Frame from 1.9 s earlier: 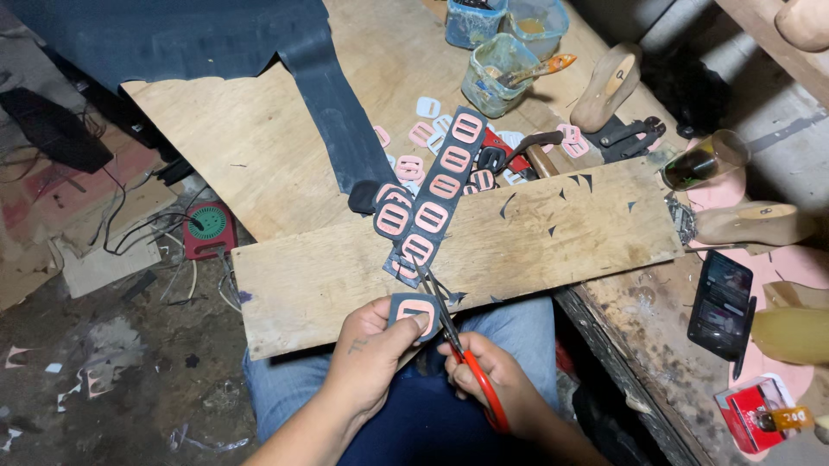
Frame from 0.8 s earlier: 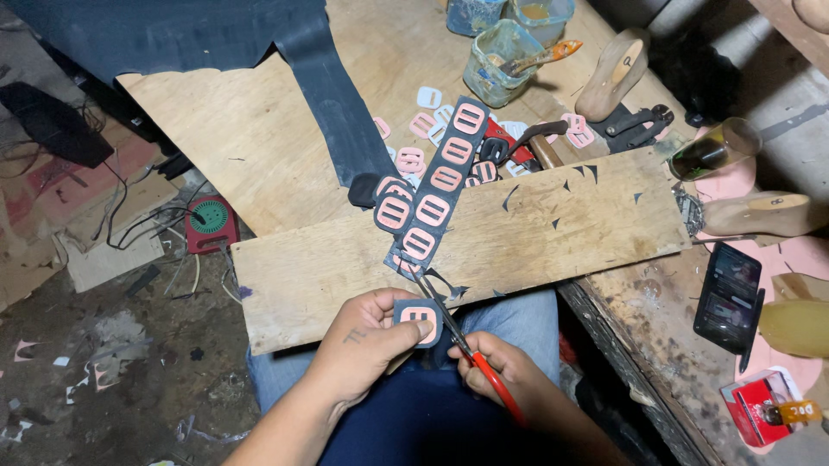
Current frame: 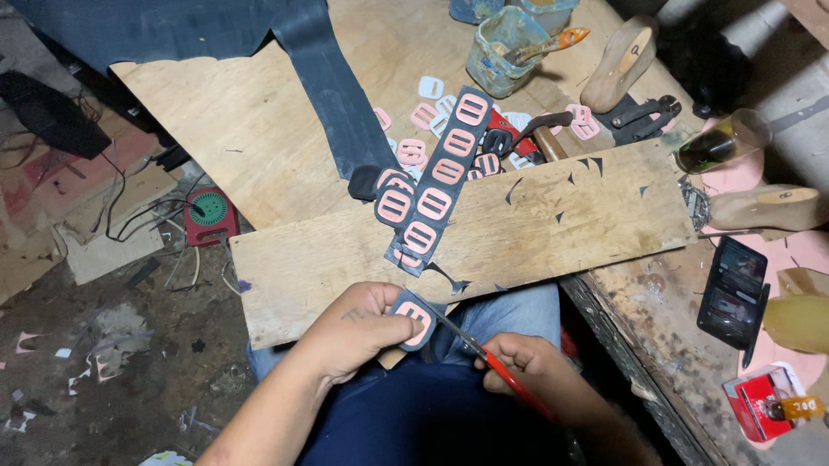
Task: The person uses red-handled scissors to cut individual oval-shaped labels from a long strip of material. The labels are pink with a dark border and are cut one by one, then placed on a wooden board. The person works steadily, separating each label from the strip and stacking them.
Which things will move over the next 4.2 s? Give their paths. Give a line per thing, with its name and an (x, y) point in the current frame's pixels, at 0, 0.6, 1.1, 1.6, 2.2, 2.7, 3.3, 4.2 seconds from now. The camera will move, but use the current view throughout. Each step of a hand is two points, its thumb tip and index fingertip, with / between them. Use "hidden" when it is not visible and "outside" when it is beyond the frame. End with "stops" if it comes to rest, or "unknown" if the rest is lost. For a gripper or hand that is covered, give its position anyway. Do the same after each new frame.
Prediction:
red-handled scissors: (483, 355) (474, 342) (475, 342) (471, 339) (500, 323) (485, 328) (509, 290) (759, 172)
dark strip of pink labels: (447, 172) (447, 172) (447, 172) (447, 172) (447, 172) (447, 172) (450, 199) (574, 158)
dark strip of pink labels: (405, 258) (405, 258) (405, 258) (405, 258) hidden hidden hidden (411, 210)
pink label with dark border: (413, 321) (421, 309) (416, 311) (421, 306) (403, 248) (368, 183) stops
left hand: (420, 327)/(426, 330) (422, 299)/(432, 293) (420, 300)/(431, 296) (431, 309)/(439, 304) (411, 251)/(409, 234) (429, 267)/(403, 229) (448, 283)/(430, 233) (337, 282)/(334, 237)
right hand: (483, 384)/(481, 373) (470, 368)/(463, 355) (477, 365)/(466, 361) (471, 358)/(457, 344) (500, 347)/(488, 348) (487, 351)/(476, 352) (481, 317)/(495, 289) (673, 201)/(674, 173)

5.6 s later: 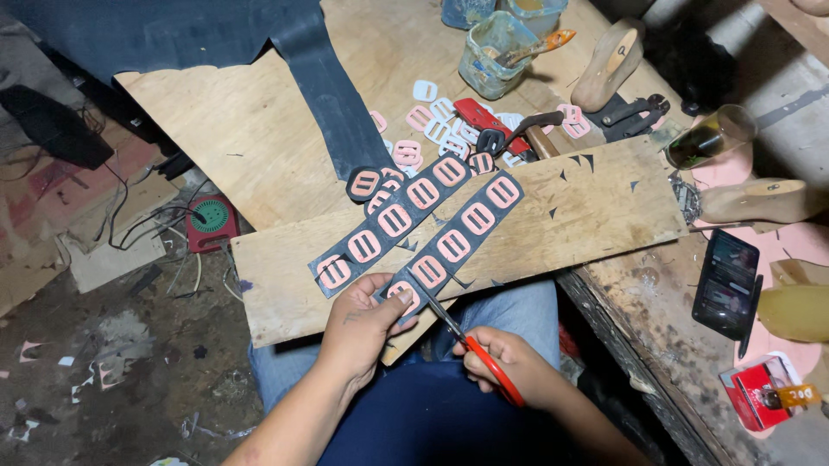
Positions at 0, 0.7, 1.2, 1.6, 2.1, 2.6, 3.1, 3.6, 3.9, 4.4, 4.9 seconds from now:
red-handled scissors: (462, 339) (461, 342) (462, 340) (455, 331) (468, 333) (475, 329) (463, 326) (473, 333) (478, 338) (487, 293) (478, 307)
dark strip of pink labels: (452, 246) (452, 249) (465, 233) stops
pink label with dark border: hidden hidden (400, 300) (410, 301) (410, 302) (405, 280) (415, 289) (415, 298) (412, 305) (433, 321) (399, 289)
left hand: (408, 293)/(408, 281) (407, 298)/(405, 287) (409, 302)/(411, 292) (419, 300)/(429, 298) (419, 302)/(427, 303) (413, 281)/(416, 271) (423, 292)/(433, 290) (424, 302)/(436, 300) (421, 309)/(432, 305) (440, 330)/(436, 324) (409, 292)/(416, 292)
right hand: (464, 359)/(456, 356) (463, 361)/(458, 363) (466, 361)/(449, 350) (454, 353)/(440, 339) (470, 354)/(458, 349) (475, 356)/(470, 350) (463, 346)/(445, 332) (481, 353)/(463, 348) (487, 360)/(473, 357) (459, 332)/(470, 297) (461, 332)/(468, 308)

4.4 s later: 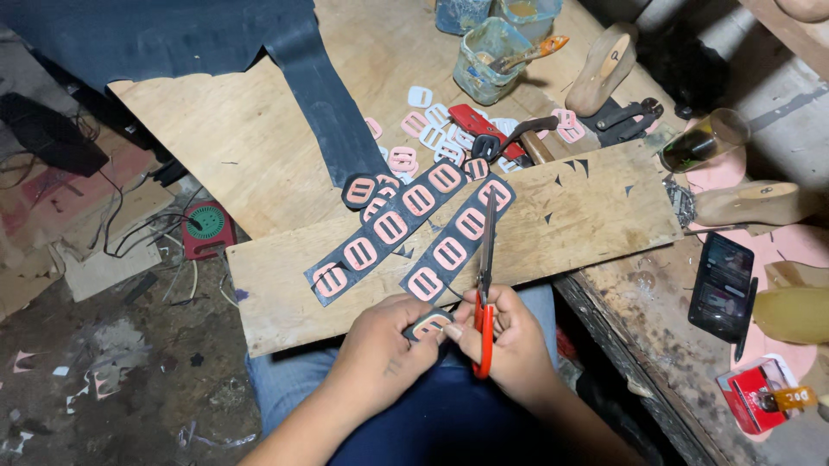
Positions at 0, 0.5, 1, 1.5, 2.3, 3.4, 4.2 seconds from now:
red-handled scissors: (484, 298) (476, 312) (472, 322) (489, 305) (458, 336) (464, 344) (490, 325)
pink label with dark border: (430, 328) (396, 296) (430, 320) (395, 294) (413, 307) (413, 323) (405, 279)
left hand: (438, 337)/(434, 330) (406, 299)/(413, 299) (437, 329)/(446, 325) (404, 302)/(408, 283) (417, 304)/(430, 307) (423, 326)/(428, 326) (414, 282)/(416, 261)
right hand: (457, 337)/(467, 302) (458, 337)/(465, 313) (452, 332)/(469, 304) (471, 330)/(482, 308) (461, 362)/(445, 344) (467, 376)/(454, 355) (491, 349)/(482, 345)

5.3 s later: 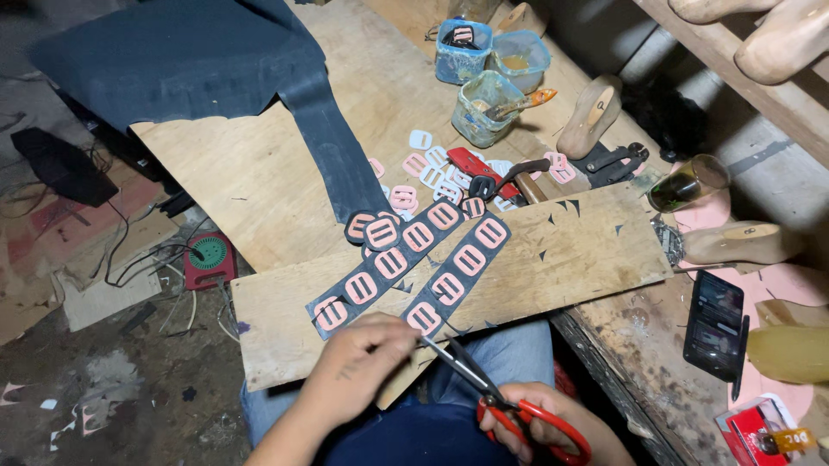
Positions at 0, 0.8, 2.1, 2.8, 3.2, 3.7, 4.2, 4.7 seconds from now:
red-handled scissors: (499, 399) (505, 363) (469, 376) (469, 411) (468, 384) (466, 377) (472, 380) (469, 399)
dark strip of pink labels: (457, 276) (484, 283) (455, 294) (427, 294) (436, 309) (437, 309) (447, 294) (413, 293)
left hand: (409, 340)/(415, 338) (439, 336)/(441, 310) (416, 329)/(419, 314) (404, 317)/(412, 300) (412, 330)/(416, 309) (412, 331)/(399, 304) (384, 298)/(376, 289) (401, 307)/(404, 288)
right hand: (538, 421)/(487, 426) (514, 399)/(486, 380) (471, 395)/(468, 405) (483, 449)/(472, 431) (468, 409)/(458, 398) (465, 404)/(459, 395) (471, 406)/(470, 402) (475, 439)/(465, 416)

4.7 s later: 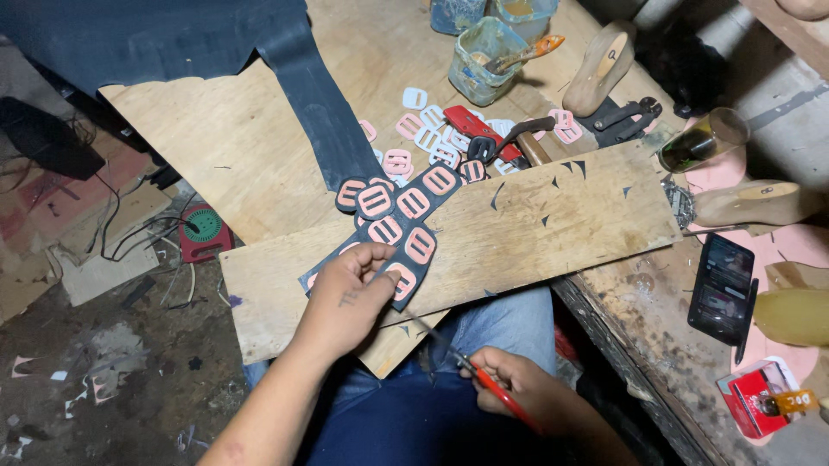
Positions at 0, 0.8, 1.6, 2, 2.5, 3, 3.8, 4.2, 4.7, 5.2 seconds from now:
red-handled scissors: (469, 365) (467, 344) (440, 346) (461, 360) (460, 345) (457, 351) (469, 352) (468, 347) (473, 346) (492, 369)
dark strip of pink labels: (409, 263) (425, 291) (419, 273) (419, 273) (419, 273) (419, 273) (419, 273) (419, 273) (419, 273) hidden
dark strip of pink labels: (385, 230) (385, 230) (385, 230) (385, 232) (380, 225) (467, 181) (469, 255) (471, 258) (486, 243) (484, 247)
pink label on dark square: hidden hidden hidden hidden hidden hidden hidden (419, 305) (398, 290) hidden
left hand: (398, 277)/(401, 257) (407, 297)/(401, 265) (411, 290)/(402, 269) (357, 273)/(339, 246) (346, 271)/(326, 246) (464, 182)/(470, 141) (407, 295)/(408, 275) (417, 302)/(418, 284) (392, 291)/(388, 276) (434, 279)/(418, 257)
right hand: (475, 404)/(465, 382) (465, 369)/(460, 358) (440, 381)/(454, 374) (471, 404)/(484, 386) (464, 378)/(471, 368) (457, 383)/(464, 372) (479, 379)/(458, 363) (472, 373)/(454, 359) (471, 369)/(464, 366) (500, 399)/(481, 383)

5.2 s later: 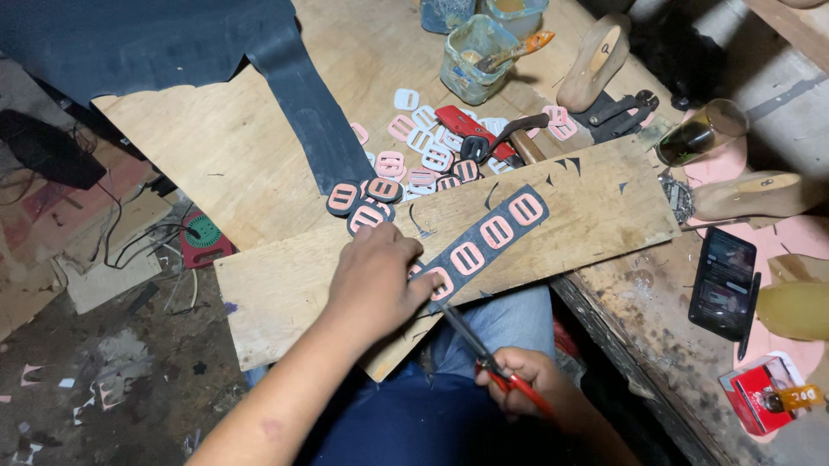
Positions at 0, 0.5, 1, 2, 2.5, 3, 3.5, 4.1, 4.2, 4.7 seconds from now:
red-handled scissors: (492, 369) (507, 359) (464, 339) (477, 376) (475, 344) (472, 342) (473, 351) (480, 356) (479, 351) (471, 344)
dark strip of pink labels: (481, 247) (480, 234) (462, 256) (435, 241) (448, 271) (447, 272) (446, 263) (428, 261) (430, 273) (431, 286)
left hand: (431, 280)/(414, 259) (431, 265)/(425, 256) (422, 289)/(428, 282) (416, 267)/(423, 261) (419, 288)/(422, 260) (421, 289)/(414, 264) (391, 249)/(391, 245) (403, 269)/(415, 250) (406, 279)/(415, 255) (405, 293)/(409, 261)
right hand: (500, 399)/(481, 383) (515, 377)/(492, 375) (465, 363)/(453, 353) (477, 404)/(472, 392) (470, 371)/(462, 356) (468, 364)/(460, 355) (470, 376)/(467, 366) (470, 380)/(462, 363) (473, 375)/(461, 356) (467, 364)/(461, 358)

